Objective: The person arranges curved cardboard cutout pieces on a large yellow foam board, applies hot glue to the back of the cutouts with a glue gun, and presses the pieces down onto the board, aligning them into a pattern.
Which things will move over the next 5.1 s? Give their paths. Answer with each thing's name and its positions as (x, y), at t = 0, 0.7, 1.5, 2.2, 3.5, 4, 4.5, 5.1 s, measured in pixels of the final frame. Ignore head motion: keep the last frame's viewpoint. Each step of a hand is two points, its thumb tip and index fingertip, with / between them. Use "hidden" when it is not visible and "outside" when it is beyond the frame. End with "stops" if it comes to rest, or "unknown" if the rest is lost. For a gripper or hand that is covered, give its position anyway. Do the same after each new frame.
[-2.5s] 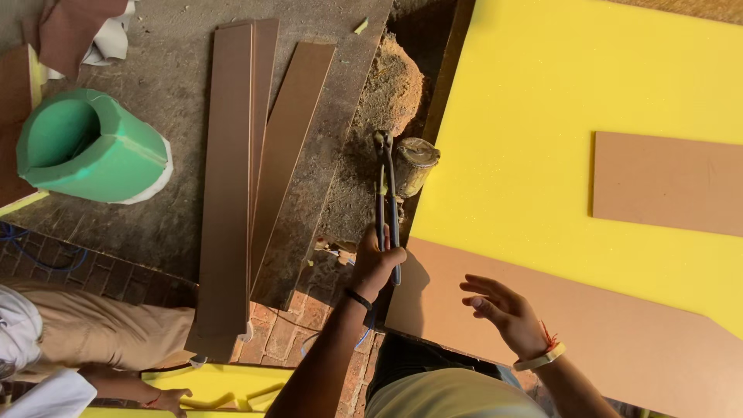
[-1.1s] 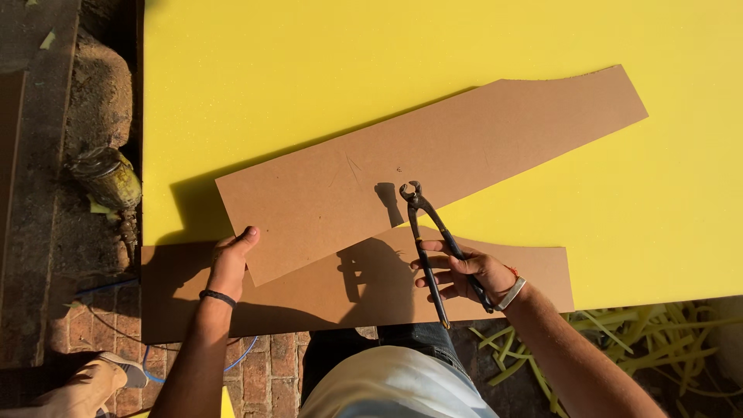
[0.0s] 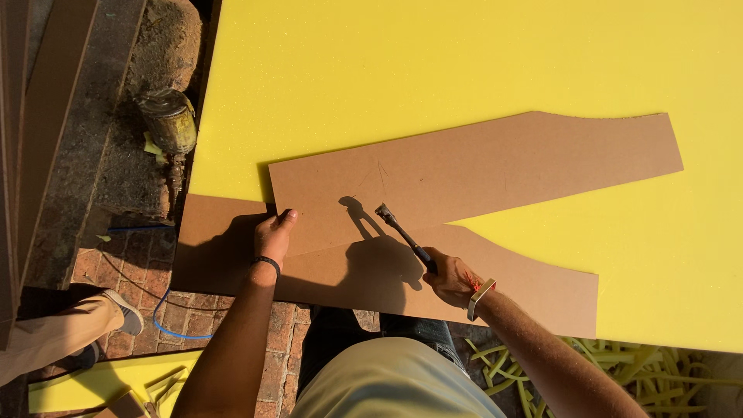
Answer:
metal pincers with blue handles: (409, 240) (205, 255) (52, 123) stops
long brown panel with curved notch: (470, 174) (452, 178) stops
metal glue spray gun: (171, 134) (171, 134) (171, 134) (173, 137) (504, 170) (614, 189) outside outside
blue air hose: (163, 325) (163, 325) (163, 325) (163, 325) (353, 289) (393, 282) (432, 278) (425, 264)
left hand: (298, 208)/(298, 214) (191, 216)/(195, 213) (197, 231)/(201, 225) (213, 165)/(209, 177) (264, 289)/(254, 294) (341, 264)/(330, 260) (395, 277)/(388, 270) (335, 262)/(329, 260)
right hand: (425, 275)/(420, 255) (249, 277)/(235, 254) (134, 218)/(128, 209) (237, 223)/(243, 215) (459, 201)/(474, 189) (547, 216)/(558, 208) (655, 210)/(659, 212) (715, 237)/(719, 245)

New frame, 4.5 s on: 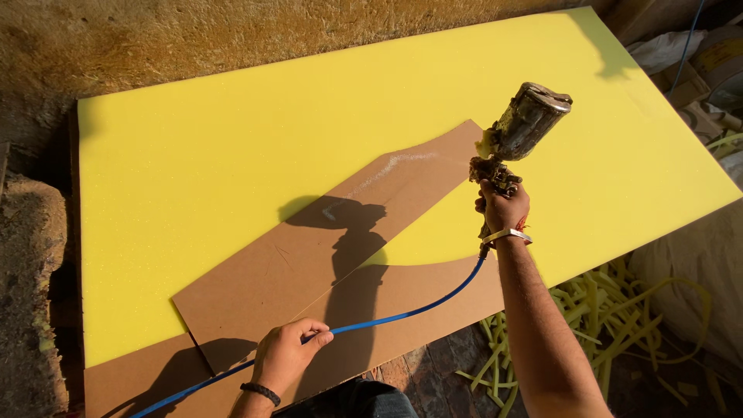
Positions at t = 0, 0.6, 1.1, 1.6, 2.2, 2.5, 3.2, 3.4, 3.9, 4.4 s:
metal glue spray gun: (513, 142) (573, 151) (450, 223) (282, 309) (348, 263) (377, 246) (387, 217) (413, 207) (469, 196) (541, 181)
blue air hose: (377, 322) (368, 313) (317, 360) (270, 412) (277, 383) (301, 377) (321, 360) (331, 345) (347, 341) (380, 338)
left hand: (329, 334)/(322, 332) (275, 355)/(271, 356) (233, 361)/(226, 359) (164, 408)/(164, 403) (175, 383)/(175, 376) (211, 367)/(212, 360) (243, 356)/(240, 350) (252, 348)/(249, 341) (270, 339)/(269, 332) (295, 341)/(292, 332)
right hand: (485, 181)/(489, 182) (530, 181)/(538, 185) (438, 263)/(440, 258) (316, 348)/(322, 317) (357, 307)/(366, 282) (382, 297)/(392, 268) (392, 273)/(395, 250) (411, 259)/(419, 234) (454, 242)/(463, 221) (509, 229)/(522, 209)

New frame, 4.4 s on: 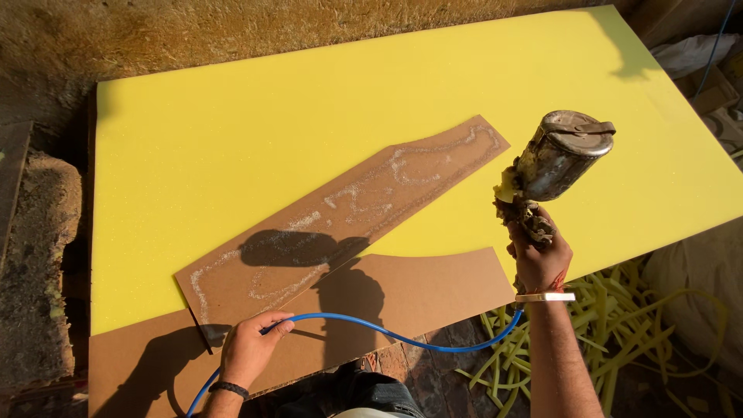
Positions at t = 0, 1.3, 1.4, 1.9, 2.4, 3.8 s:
long brown panel with curved notch: (342, 221) (342, 221) (342, 221) (342, 221) (342, 221) (331, 240)
metal glue spray gun: (546, 174) (350, 216) (336, 214) (274, 230) (201, 240) (65, 280)
blue air hose: (377, 329) (270, 364) (256, 371) (197, 400) outside hidden
left hand: (291, 325)/(289, 316) (190, 366)/(189, 358) (171, 377)/(170, 367) (98, 397)/(97, 384) (64, 403)/(72, 389) (230, 302)/(232, 306)
right hand: (512, 224)/(526, 205) (362, 269)/(361, 244) (349, 268)/(350, 245) (293, 287)/(299, 276) (220, 287)/(229, 287) (340, 381)/(348, 375)

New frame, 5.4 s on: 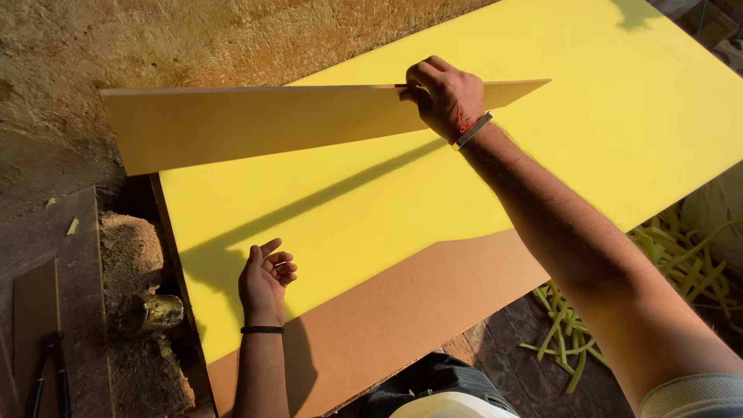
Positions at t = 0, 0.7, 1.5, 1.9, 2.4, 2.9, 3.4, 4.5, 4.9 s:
long brown panel with curved notch: (325, 116) (696, 80) (685, 154) (675, 156) (678, 157) (675, 163) (665, 167) (634, 182) (637, 183)
left hand: (262, 250)/(284, 245) (501, 223)/(480, 206) (554, 252)/(527, 229) (561, 259)/(534, 219) (572, 267)/(556, 209) (574, 269)/(557, 213) (561, 276)/(548, 224) (542, 272)/(530, 228) (546, 235)/(530, 204)
right hand: (403, 91)/(417, 84) outside outside (742, 143)/(741, 147) outside outside (725, 155)/(721, 160) (700, 187)/(698, 191) (699, 192)/(697, 196)

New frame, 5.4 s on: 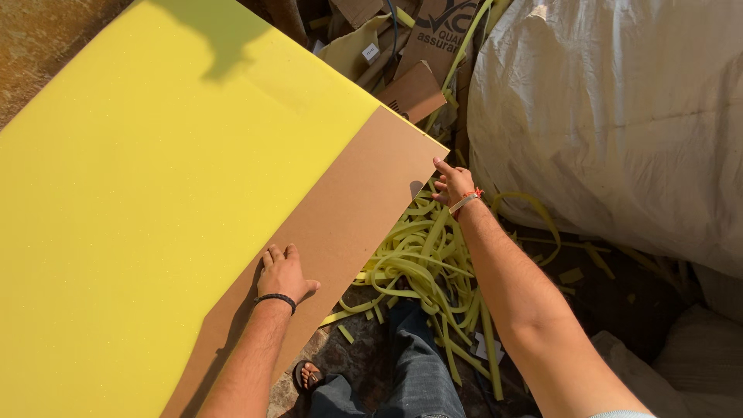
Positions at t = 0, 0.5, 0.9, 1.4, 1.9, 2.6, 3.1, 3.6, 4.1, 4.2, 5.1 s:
long brown panel with curved notch: (313, 250) (299, 262) (300, 273) (300, 252) (300, 252) (300, 252) (300, 252) (300, 252) (300, 252) (300, 252) hidden
left hand: (314, 291)/(282, 249) (311, 288)/(284, 246) (306, 274)/(280, 236) (220, 404)/(181, 391) outside outside outside outside outside outside outside
right hand: (433, 162)/(452, 168) (409, 139)/(429, 117) (353, 105)/(374, 93) (237, 295)/(227, 282) outside/(149, 417) outside/(163, 413) outside/(183, 404) outside outside outside outside

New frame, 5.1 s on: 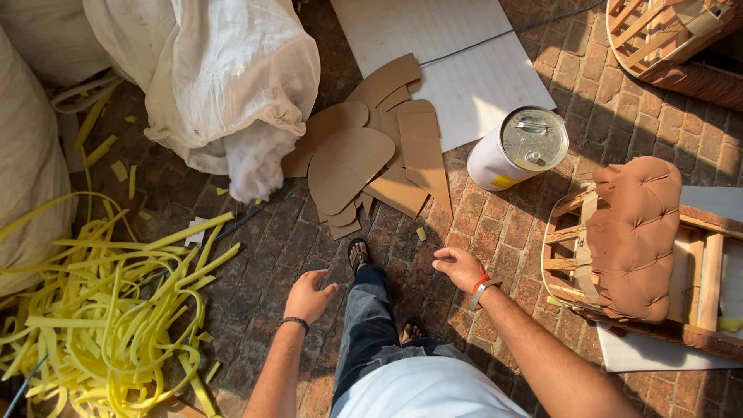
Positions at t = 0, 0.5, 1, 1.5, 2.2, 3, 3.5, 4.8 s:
stack of curved cardboard cutouts: (377, 104) (377, 104) (377, 104) (377, 104) (386, 111) (388, 110) (385, 105) (295, 136)
left hand: (335, 287)/(325, 272) (353, 203)/(348, 194) (374, 143)/(365, 142) (409, 122)/(404, 125) (400, 179)/(396, 183) (408, 111)/(401, 109) (423, 86)/(417, 70) (283, 124)/(271, 119)
right hand: (434, 263)/(435, 255) (448, 218)/(453, 215) (480, 100)/(487, 101) (420, 68)/(426, 66) (403, 67)/(407, 73) (427, 66)/(427, 63) (420, 83)/(418, 87) (345, 98)/(313, 52)

